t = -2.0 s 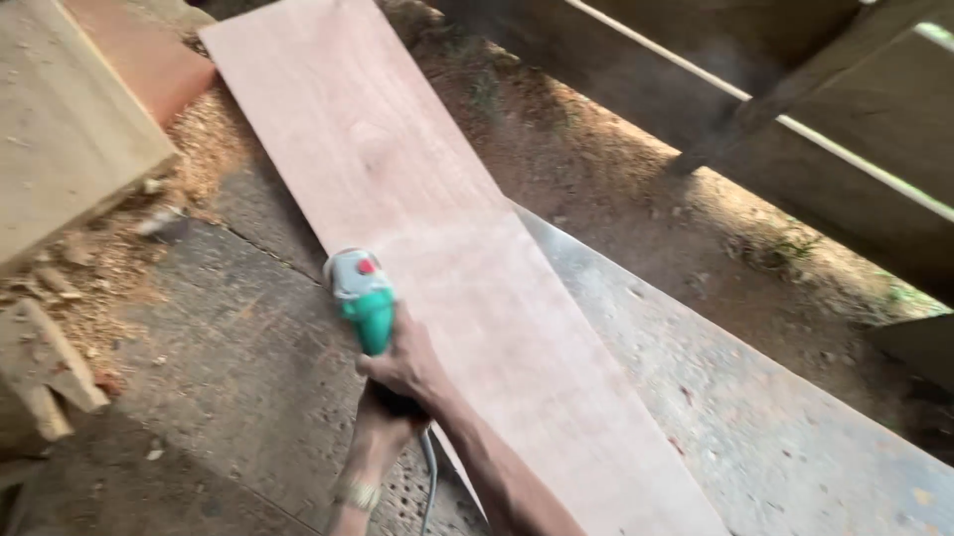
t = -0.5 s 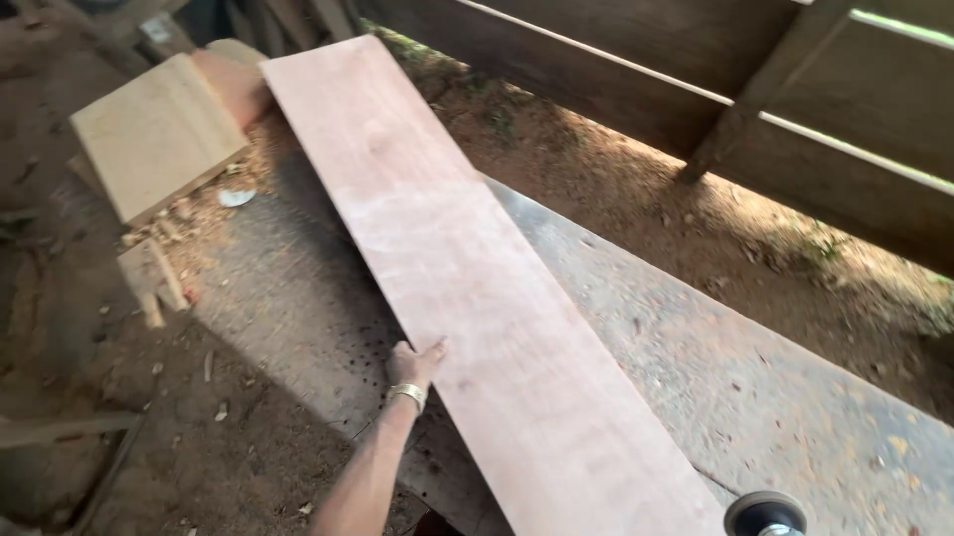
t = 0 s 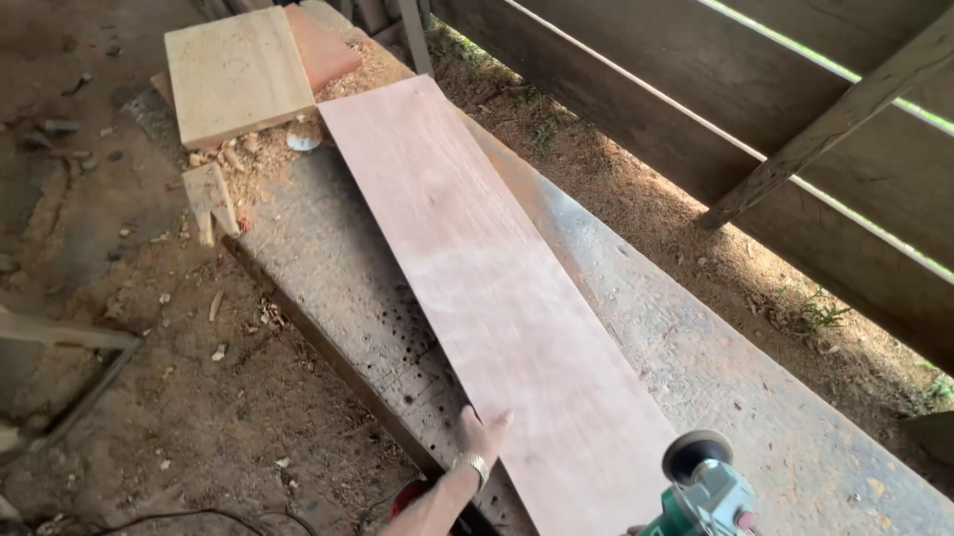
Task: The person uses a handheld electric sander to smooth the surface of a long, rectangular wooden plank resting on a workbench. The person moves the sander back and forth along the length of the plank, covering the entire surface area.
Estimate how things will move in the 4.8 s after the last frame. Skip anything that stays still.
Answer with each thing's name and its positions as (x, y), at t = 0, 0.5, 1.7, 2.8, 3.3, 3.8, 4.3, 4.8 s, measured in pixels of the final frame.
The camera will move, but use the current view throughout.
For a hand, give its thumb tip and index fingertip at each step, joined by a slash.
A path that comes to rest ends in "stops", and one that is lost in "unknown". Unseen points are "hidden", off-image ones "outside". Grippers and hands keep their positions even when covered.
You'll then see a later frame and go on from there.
green electric sander: hidden hidden (402, 323) (530, 302) (486, 302) (394, 323) (481, 308) (518, 306)
long pinkish wooden plank: (499, 313) (485, 360) (469, 324) stops
left hand: (510, 410)/(477, 402) (500, 516)/(475, 513) (418, 375)/(431, 365) (566, 361)/(542, 354) (526, 363)/(501, 355) (424, 381)/(429, 371) (487, 358)/(501, 353) (548, 369)/(526, 366)

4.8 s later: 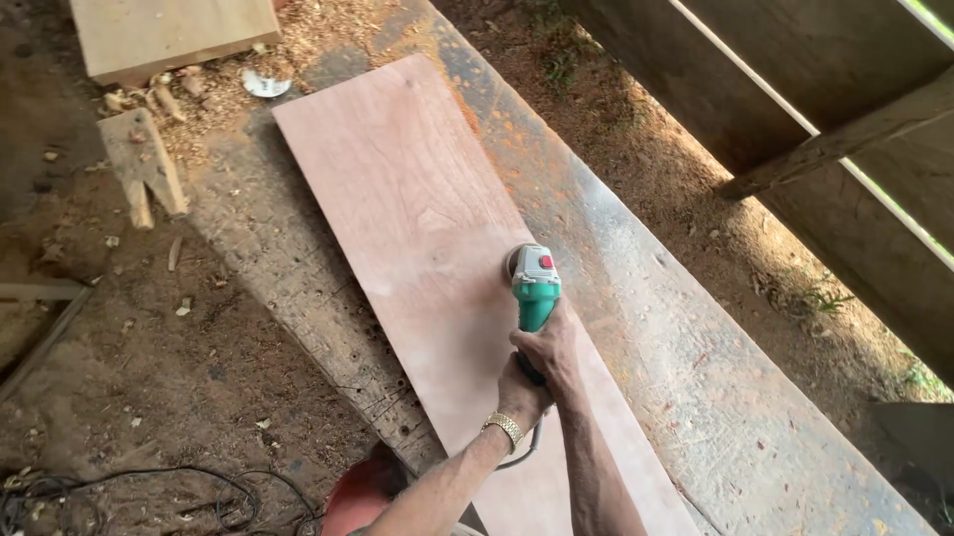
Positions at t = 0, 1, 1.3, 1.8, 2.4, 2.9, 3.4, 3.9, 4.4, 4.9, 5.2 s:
green electric sander: (535, 295) (432, 297) (500, 293) (525, 304) (400, 320) (503, 312) (502, 324) (373, 343) (482, 325) (547, 331) (478, 336)
left hand: (566, 373)/(538, 363) (460, 361)/(465, 353) (514, 356)/(521, 350) (553, 377)/(543, 369) (427, 385)/(435, 370) (518, 379)/(520, 371) (534, 400)/(529, 389) (422, 414)/(415, 397) (491, 387)/(505, 384) (561, 398)/(565, 393) (505, 406)/(510, 399)
right hand: (517, 334)/(544, 305) (427, 342)/(453, 309) (490, 335)/(516, 304) (509, 344)/(540, 314) (401, 368)/(419, 328) (497, 357)/(522, 328) (491, 365)/(519, 339) (374, 395)/(396, 352) (477, 374)/(502, 343) (531, 377)/(560, 348) (473, 385)/(494, 346)

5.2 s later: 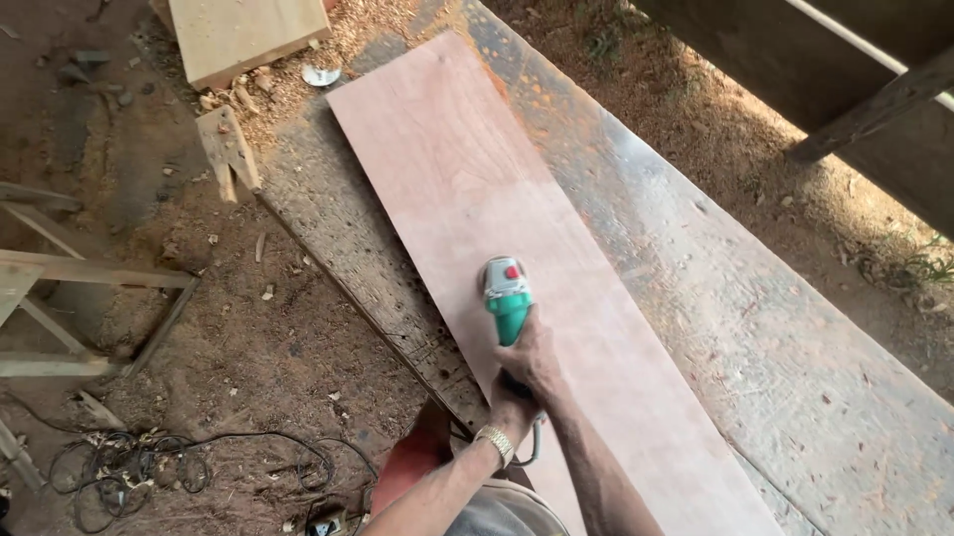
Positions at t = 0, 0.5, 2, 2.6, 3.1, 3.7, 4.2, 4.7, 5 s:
green electric sander: (508, 304) (419, 276) (471, 146) (489, 130) (370, 191) (534, 143) (475, 174) (384, 207) (441, 177)
left hand: (535, 372)/(541, 367) (474, 347)/(457, 337) (491, 204)/(505, 203) (512, 177)/(527, 174) (419, 242)/(423, 239) (547, 197)/(553, 193) (501, 224)/(503, 224) (427, 267)/(432, 263) (483, 242)/(481, 234)
right hand: (501, 347)/(523, 313) (409, 318)/(436, 288) (460, 170)/(479, 122) (481, 157)/(500, 121) (377, 217)/(389, 188) (515, 176)/(544, 150) (465, 206)/(489, 174) (381, 231)/(399, 198) (434, 199)/(450, 170)

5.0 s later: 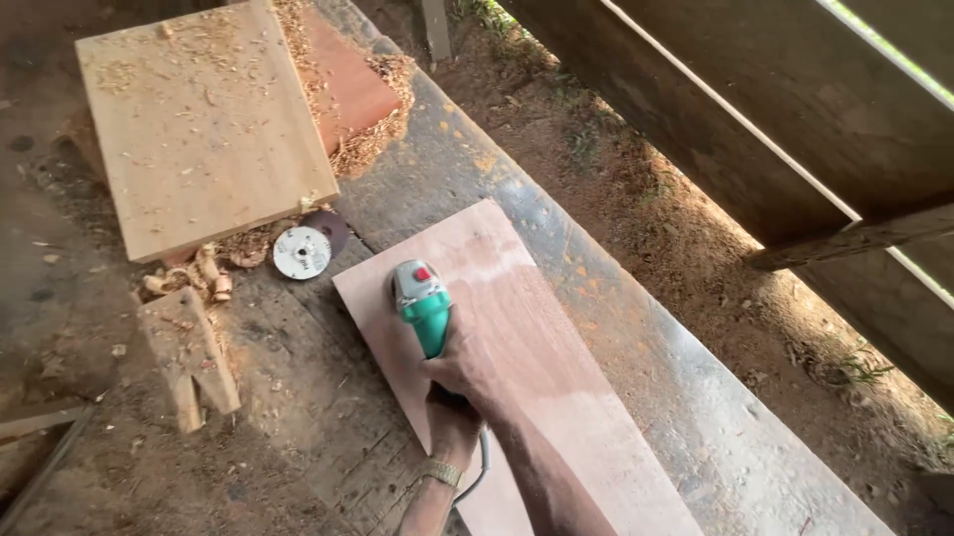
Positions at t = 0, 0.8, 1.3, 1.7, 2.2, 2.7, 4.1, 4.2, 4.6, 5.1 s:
green electric sander: (425, 310) (454, 320) (391, 345) (519, 305) (481, 314) (351, 363) (415, 354) (384, 361) (399, 365) (501, 342)
left hand: (478, 386)/(473, 370) (470, 384)/(492, 374) (431, 415)/(441, 410) (544, 374)/(549, 366) (513, 385)/(514, 378) (397, 430)/(412, 420) (456, 431)/(462, 426) (435, 442)/(436, 434) (452, 454)/(448, 444) (533, 428)/(523, 415)
right hand: (427, 361)/(441, 312) (450, 373)/(469, 328) (394, 403)/(407, 347) (511, 358)/(531, 317) (479, 361)/(496, 319) (367, 420)/(374, 369) (417, 415)/(438, 352) (392, 422)/(412, 364) (409, 426)/(428, 373) (501, 394)/(524, 343)

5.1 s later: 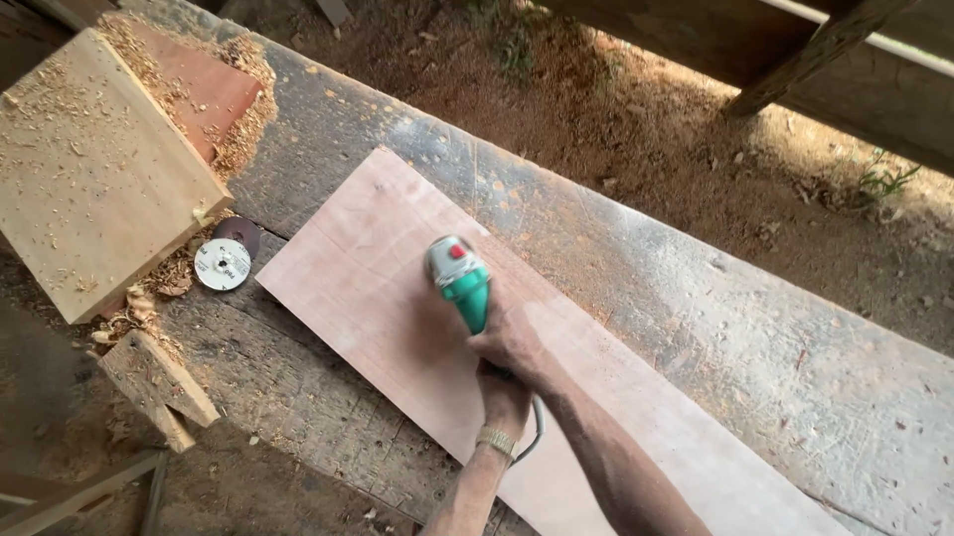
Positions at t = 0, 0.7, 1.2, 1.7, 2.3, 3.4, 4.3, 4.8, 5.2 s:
green electric sander: (465, 286) (439, 312) (368, 363) (438, 310) (486, 299) (466, 316) (440, 347) (372, 401) (480, 341)
left hand: (528, 357)/(517, 348) (485, 372)/(493, 361) (430, 421)/(434, 407) (485, 373)/(490, 367) (541, 367)/(531, 354) (515, 384)/(515, 377) (489, 411)/(486, 397) (448, 454)/(445, 437) (514, 406)/(521, 397)
right hand: (472, 335)/(482, 280) (451, 365)/(458, 315) (386, 418)/(388, 361) (453, 363)/(461, 316) (494, 353)/(508, 298) (480, 374)/(491, 322) (453, 407)/(465, 356) (408, 453)/(406, 398) (501, 400)/(511, 347)

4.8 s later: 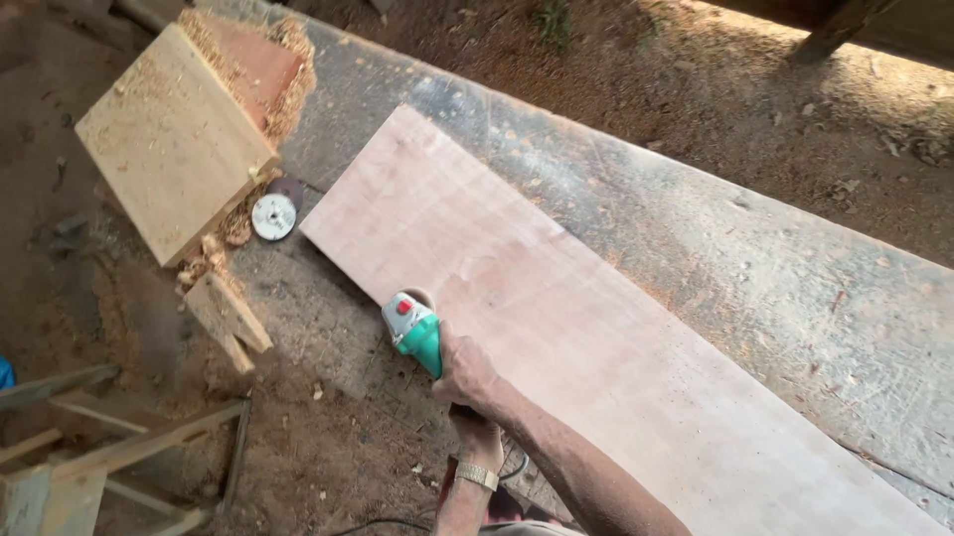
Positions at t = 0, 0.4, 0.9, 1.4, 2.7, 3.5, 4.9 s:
green electric sander: (417, 335) (517, 283) (562, 278) (450, 329) (559, 288) (503, 306) hidden
left hand: (488, 389)/(486, 376) (552, 349)/(560, 342) (623, 352)/(602, 335) (516, 387)/(511, 379) (586, 349)/(600, 339) (553, 377)/(544, 369) unknown
right hand: (446, 378)/(446, 330) (534, 334)/(545, 286) (562, 332)/(583, 289) (467, 382)/(472, 332) (560, 344)/(579, 298) (522, 362)/(530, 309) unknown

